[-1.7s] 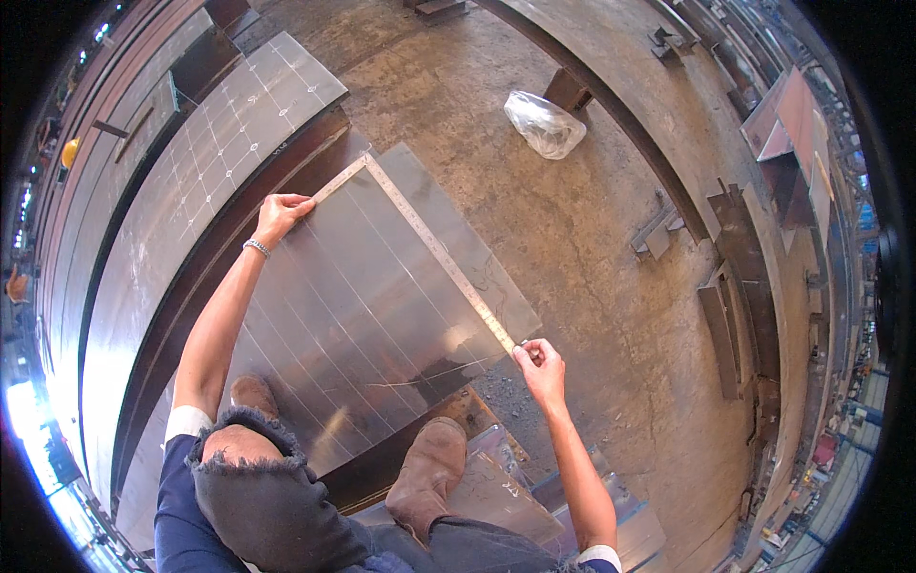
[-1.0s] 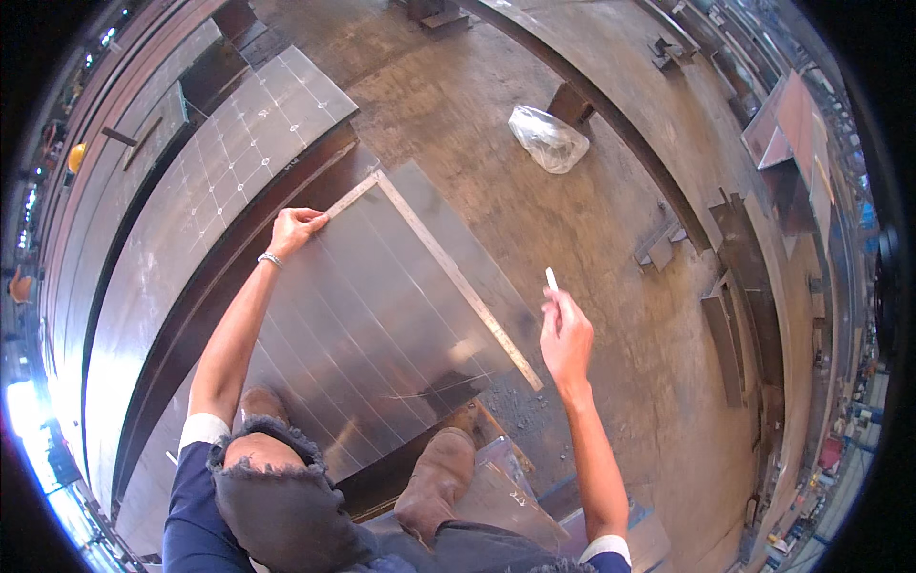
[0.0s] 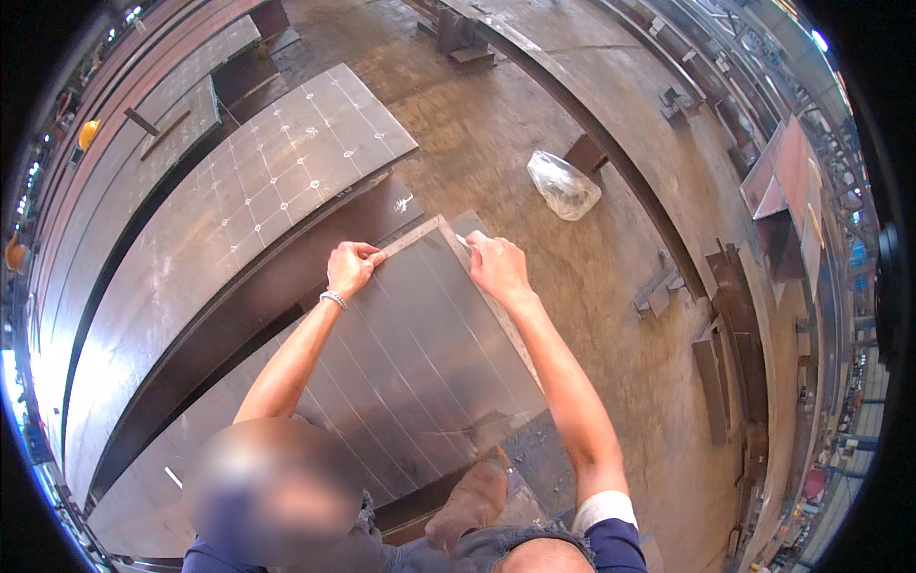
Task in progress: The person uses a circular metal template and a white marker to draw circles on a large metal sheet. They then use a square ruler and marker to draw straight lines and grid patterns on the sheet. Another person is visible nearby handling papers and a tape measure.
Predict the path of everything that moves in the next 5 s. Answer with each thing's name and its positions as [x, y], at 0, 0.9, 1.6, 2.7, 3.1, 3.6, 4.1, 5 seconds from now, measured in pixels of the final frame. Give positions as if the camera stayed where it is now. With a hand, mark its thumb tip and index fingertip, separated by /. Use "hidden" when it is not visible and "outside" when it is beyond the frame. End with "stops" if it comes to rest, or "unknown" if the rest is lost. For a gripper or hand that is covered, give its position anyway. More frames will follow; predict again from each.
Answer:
L-shaped metal square ruler: [464, 259] [471, 280] [559, 322] [483, 496] outside [381, 560] [391, 560] [394, 565]
white chalk marker stick: [464, 242] [556, 403] outside outside outside outside outside outside
left hand: [385, 256]/[377, 252] [372, 248]/[365, 247] [418, 191]/[414, 201] [350, 481]/[342, 476] [211, 554]/[211, 552] [284, 524]/[281, 518] [314, 533]/[311, 526] [307, 530]/[303, 522]
right hand: [478, 252]/[475, 244] [565, 407]/[561, 405] outside outside outside outside outside outside

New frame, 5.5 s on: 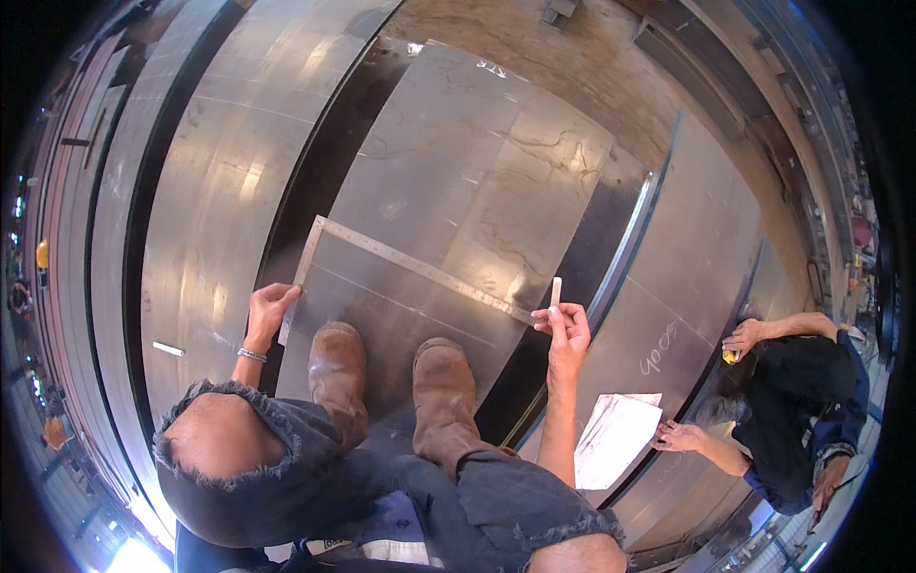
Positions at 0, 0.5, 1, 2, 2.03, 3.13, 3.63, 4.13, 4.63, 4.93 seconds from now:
L-shaped metal square ruler: [401, 258] [401, 258] [401, 258] [358, 237] [356, 236] [413, 261] [412, 236] [415, 225] stops
white chalk marker stick: [555, 294] [545, 287] [536, 283] [340, 227] [340, 226] hidden [577, 278] [579, 269] stops
left hand: [297, 289]/[296, 293] [297, 287]/[296, 291] [298, 289]/[296, 291] [310, 293]/[306, 296] [310, 294]/[306, 297] [301, 287]/[297, 293] [308, 268]/[308, 270] [310, 258]/[309, 260] stops
right hand: [554, 307]/[553, 308] [544, 301]/[543, 303] [536, 298]/[537, 291] [349, 231]/[356, 231] [348, 232]/[355, 232] [578, 314]/[577, 303] [555, 303]/[568, 290] [561, 289]/[572, 280] stops

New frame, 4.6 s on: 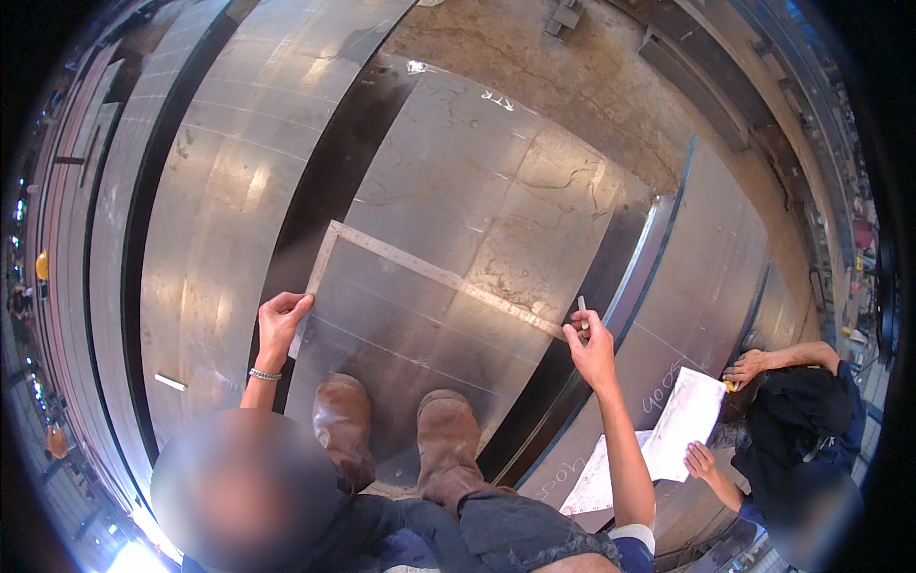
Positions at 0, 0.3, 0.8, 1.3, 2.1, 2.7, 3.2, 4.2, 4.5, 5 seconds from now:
L-shaped metal square ruler: [418, 265] [414, 266] [416, 265] [398, 252] [369, 236] [429, 262] [425, 263] [436, 231] stops
white chalk marker stick: [582, 307] [581, 307] [584, 305] [389, 236] [352, 226] [550, 318] [582, 309] [596, 275] stops
left hand: [310, 298]/[309, 301] [308, 300]/[307, 302] [309, 299]/[309, 301] [315, 297]/[312, 301] [319, 296]/[315, 299] [314, 293]/[310, 297] [311, 292]/[309, 295] [320, 266]/[317, 269] stops
right hand: [567, 327]/[576, 318] [566, 327]/[574, 319] [573, 324]/[579, 316] [408, 247]/[410, 242] [369, 238]/[372, 235] [568, 335]/[567, 330] [588, 324]/[595, 319] [599, 290]/[604, 289] stops

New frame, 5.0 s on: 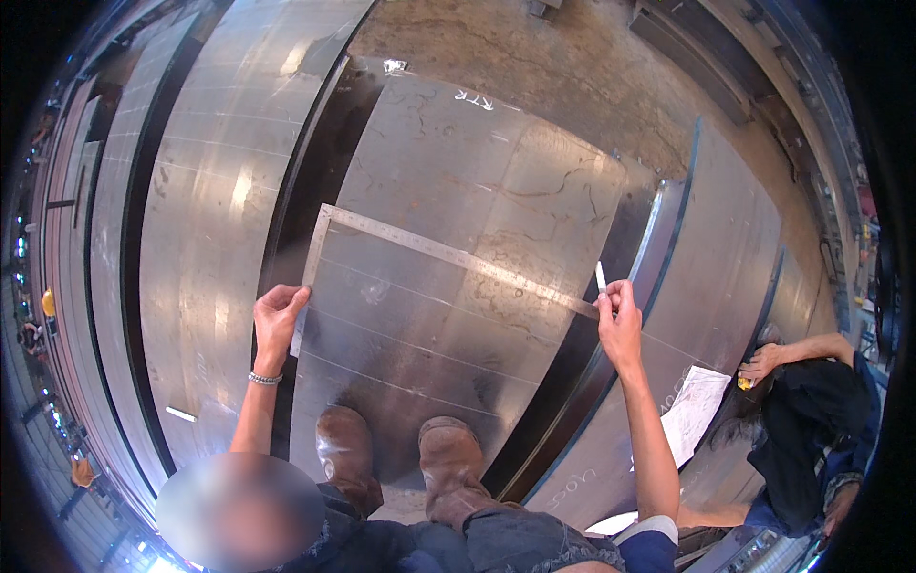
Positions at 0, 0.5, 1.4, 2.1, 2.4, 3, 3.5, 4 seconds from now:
L-shaped metal square ruler: [424, 245] [424, 245] [364, 219] [430, 236] [446, 241] [438, 219] [458, 202] [471, 196]
white chalk marker stick: [601, 278] [599, 278] [339, 204] [477, 252] [607, 306] [611, 265] [640, 256] [701, 277]
left hand: [307, 291]/[306, 295] [307, 290]/[306, 294] [316, 287]/[314, 294] [315, 283]/[312, 287] [314, 281]/[309, 285] [311, 258]/[310, 263] [323, 241]/[319, 236] [346, 239]/[335, 234]
right hand: [604, 295]/[611, 292] [602, 294]/[608, 291] [354, 208]/[362, 212] [505, 261]/[502, 258] [626, 317]/[624, 313] [619, 278]/[624, 279] [646, 268]/[653, 271] [702, 292]/[707, 276]

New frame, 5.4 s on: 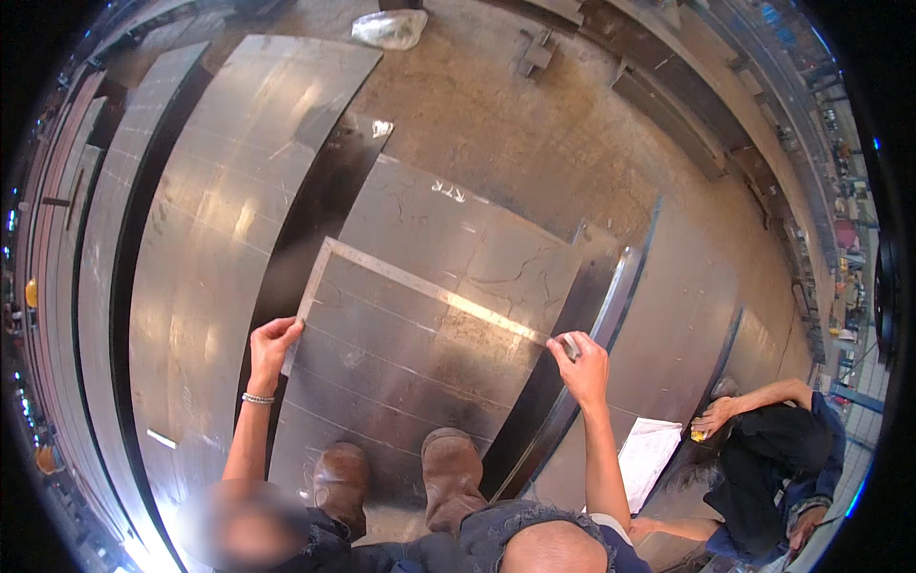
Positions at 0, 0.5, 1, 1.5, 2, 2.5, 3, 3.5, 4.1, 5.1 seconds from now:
L-shaped metal square ruler: [414, 282] [410, 281] [412, 273] [413, 272] [412, 277] [416, 277] [418, 279] [379, 257] [375, 253] [366, 248]
white chalk marker stick: [570, 350] [571, 338] [573, 331] [573, 331] [568, 332] [566, 332] [456, 265] [368, 240] [367, 234] [353, 234]
right hand: [552, 343]/[563, 343] [554, 336]/[561, 335] [557, 329]/[563, 330] [558, 329]/[564, 330] [551, 334]/[560, 332] [552, 334]/[559, 333] [467, 279]/[466, 268] [387, 246]/[384, 234] [384, 247]/[386, 239] [368, 250]/[368, 243]

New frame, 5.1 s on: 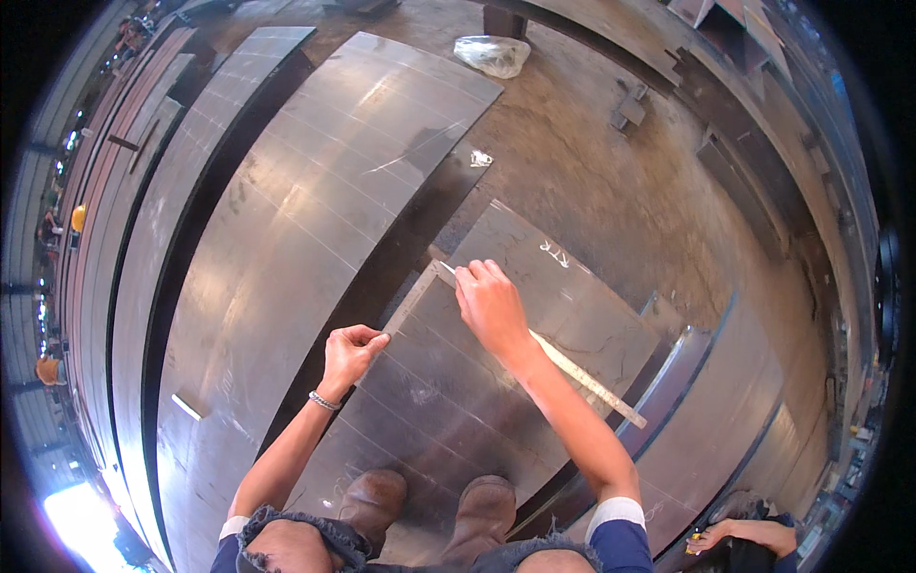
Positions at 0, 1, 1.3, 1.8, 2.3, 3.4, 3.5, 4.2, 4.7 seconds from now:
L-shaped metal square ruler: [452, 281] [506, 322] [502, 333] [531, 289] [533, 288] [537, 291] [537, 291] [544, 295] [530, 285]
white chalk marker stick: [449, 269] [651, 394] [623, 400] [658, 361] [657, 357] [658, 354] [659, 352] [472, 225] [574, 303]
left hand: [384, 338]/[379, 339] [374, 330]/[371, 331] [366, 337]/[364, 340] [394, 302]/[392, 299] [399, 304]/[393, 295] stops
right hand: [461, 288]/[463, 282] [655, 410]/[659, 402] [630, 412]/[635, 410] [662, 373]/[667, 372] [662, 368]/[665, 368] [663, 365]/[665, 364] [663, 364]/[665, 362] [489, 240]/[485, 227] [592, 324]/[591, 316]

